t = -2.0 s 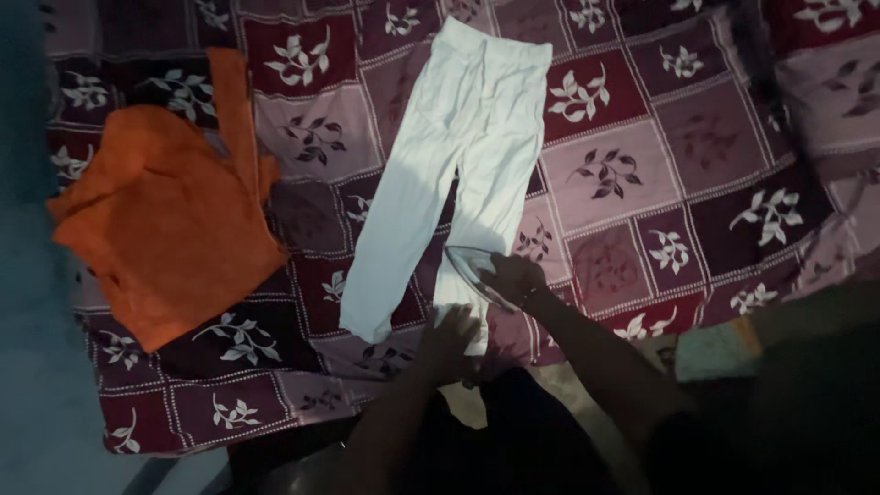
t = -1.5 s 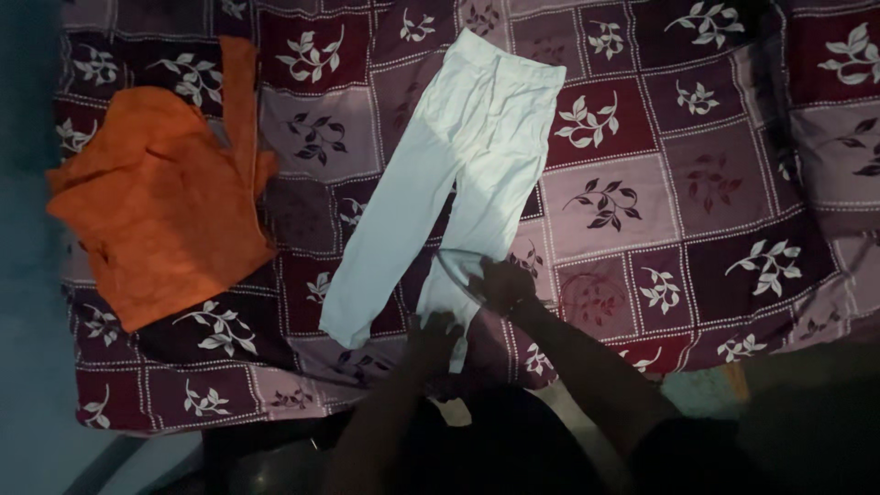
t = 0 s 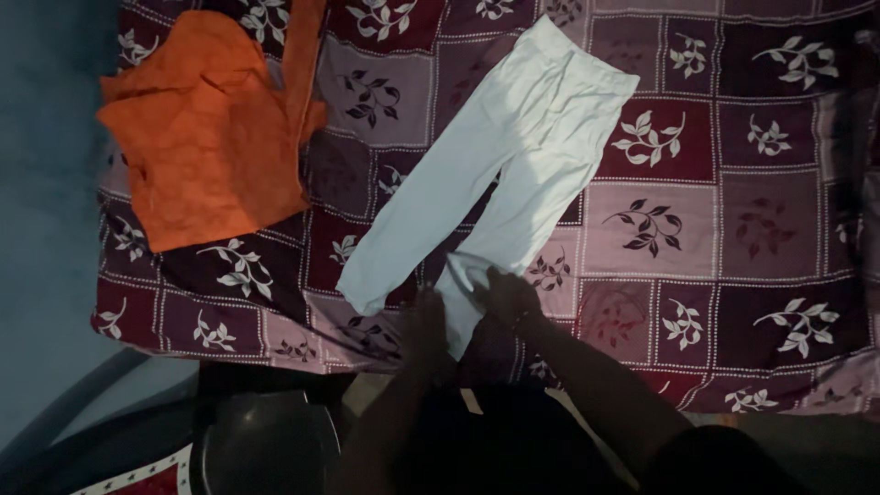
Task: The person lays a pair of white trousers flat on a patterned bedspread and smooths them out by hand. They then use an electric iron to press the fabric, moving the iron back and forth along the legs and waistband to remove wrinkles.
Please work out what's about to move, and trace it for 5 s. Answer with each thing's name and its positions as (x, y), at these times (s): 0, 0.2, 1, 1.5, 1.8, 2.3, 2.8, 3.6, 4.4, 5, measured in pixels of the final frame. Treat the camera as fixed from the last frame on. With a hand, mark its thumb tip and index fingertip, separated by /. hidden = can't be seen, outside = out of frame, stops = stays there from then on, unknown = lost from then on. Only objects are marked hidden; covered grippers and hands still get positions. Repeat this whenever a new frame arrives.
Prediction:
electric clothes iron: (476, 279) (484, 280) (477, 299) (469, 305) (497, 279) (546, 245) (532, 220) (547, 197) (544, 200) (537, 206)
left hand: (438, 324)/(436, 292) (438, 322)/(436, 294) (434, 350)/(430, 292) (425, 336)/(435, 286) (452, 298)/(445, 272) (455, 274)/(488, 224) (485, 223)/(515, 161) stops
right hand: (474, 286)/(491, 278) (481, 288)/(494, 278) (476, 300)/(488, 294) (465, 313)/(471, 290) (491, 282)/(508, 295) (553, 233)/(564, 255) (537, 212)/(551, 233) (547, 191)/(563, 208) (547, 189)/(561, 209) (537, 194)/(551, 207)

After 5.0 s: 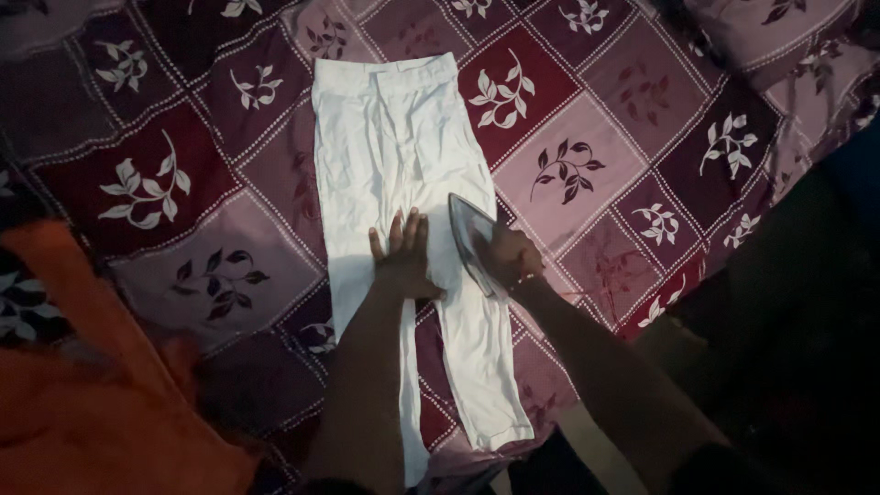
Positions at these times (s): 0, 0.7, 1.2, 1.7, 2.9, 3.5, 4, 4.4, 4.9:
electric clothes iron: (478, 242) (496, 226) (446, 196) (460, 195) (461, 179) (462, 176) (462, 171) (459, 155) (457, 147)
left hand: (444, 300)/(420, 216) (448, 298)/(423, 215) (446, 301)/(423, 217) (443, 295)/(418, 212) (434, 217)/(424, 163) stops
right hand: (472, 235)/(487, 230) (500, 222)/(518, 232) (443, 181)/(465, 185) (457, 183)/(479, 189) (456, 162)/(482, 173) (459, 161)/(480, 175) (457, 157)/(479, 168) (455, 161)/(463, 143) (453, 130)/(473, 138)

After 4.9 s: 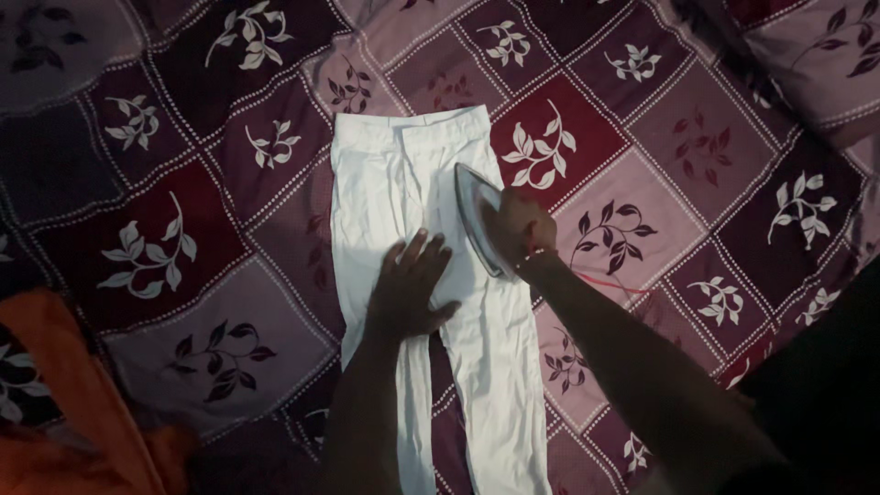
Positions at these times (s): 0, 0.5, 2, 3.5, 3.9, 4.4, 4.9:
electric clothes iron: (485, 219) (485, 228) (484, 236) (471, 196) (483, 192) (470, 190) (474, 198)
right hand: (481, 202)/(503, 209) (481, 211)/(501, 219) (476, 216)/(500, 228) (469, 177)/(492, 189) (476, 177)/(499, 188) (465, 170)/(490, 175) (463, 181)/(492, 187)

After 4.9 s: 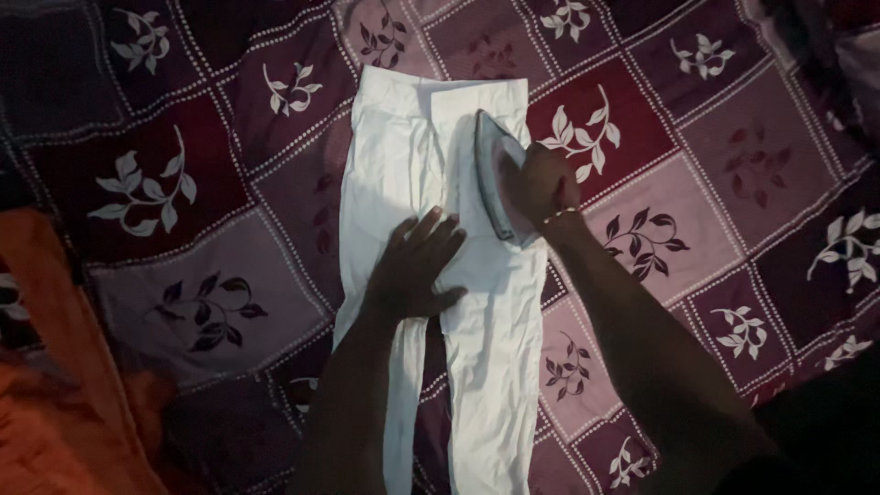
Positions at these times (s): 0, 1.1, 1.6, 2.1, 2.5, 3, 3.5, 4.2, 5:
electric clothes iron: (505, 177) (474, 144) (497, 138) (498, 134) (506, 138) (497, 140) (492, 127) (495, 130) (485, 144)
left hand: (460, 292)/(459, 232) (459, 292)/(460, 229) (454, 295)/(453, 233) (459, 186)/(454, 133) (446, 180)/(438, 115) (444, 177)/(435, 114) (443, 178)/(435, 114) (445, 171)/(436, 108) (444, 170)/(436, 109)
right hand: (496, 158)/(525, 168) (472, 118)/(504, 129) (490, 101)/(520, 122) (499, 108)/(520, 123) (508, 115)/(532, 128) (512, 131)/(511, 96) (504, 121)/(500, 86) (507, 119)/(508, 90) (503, 141)/(501, 119)

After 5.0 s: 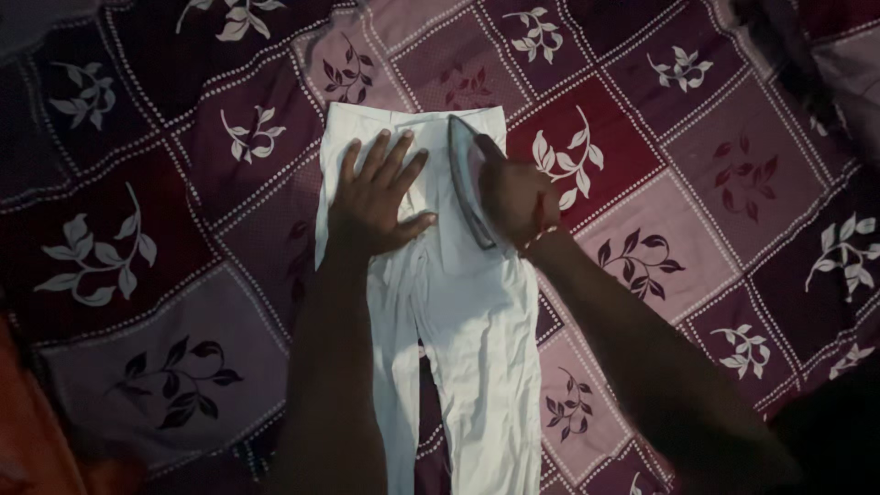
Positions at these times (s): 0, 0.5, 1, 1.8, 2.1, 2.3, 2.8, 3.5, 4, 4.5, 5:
electric clothes iron: (477, 180) (498, 171) (482, 163) (459, 165) (460, 169) (452, 176) (453, 182) (510, 157) (497, 212) (465, 261) (527, 236)
left hand: (435, 216)/(421, 153) (434, 217)/(419, 153) (422, 204)/(406, 146) (419, 212)/(407, 147) (419, 213)/(405, 147) (421, 211)/(401, 147) (416, 202)/(396, 148) (413, 201)/(396, 144) stops
right hand: (496, 176)/(492, 152) (502, 159)/(506, 120) (489, 134)/(488, 107) (463, 146)/(460, 114) (468, 150)/(467, 119) (457, 156)/(454, 124) (454, 161)/(454, 128) (524, 139)/(526, 123) (505, 199)/(509, 171) (472, 256)/(472, 228) (533, 229)/(536, 195)

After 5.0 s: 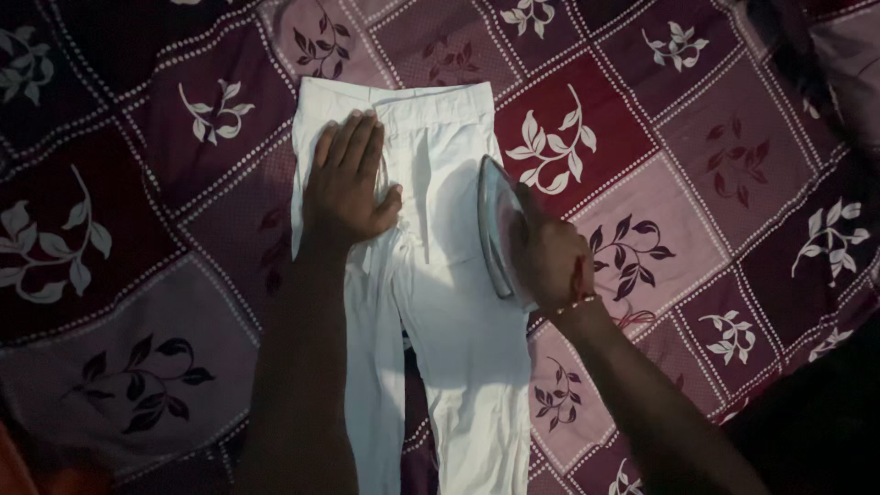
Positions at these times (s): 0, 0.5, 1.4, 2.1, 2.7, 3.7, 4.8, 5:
electric clothes iron: (507, 228) (477, 272) (478, 286) (449, 321) (509, 294) (355, 181) (375, 140) (397, 153)
left hand: (395, 188)/(376, 124) (393, 186)/(377, 127) (409, 343)/(398, 293) (402, 340)/(390, 293) (396, 343)/(388, 293) (415, 355)/(352, 282) (407, 343)/(339, 278) (405, 334)/(338, 278)
right hand: (514, 221)/(518, 186) (481, 268)/(480, 234) (479, 270)/(478, 238) (444, 310)/(438, 290) (515, 271)/(519, 241) (350, 156)/(352, 116) (376, 127)/(375, 108) (387, 132)/(387, 103)

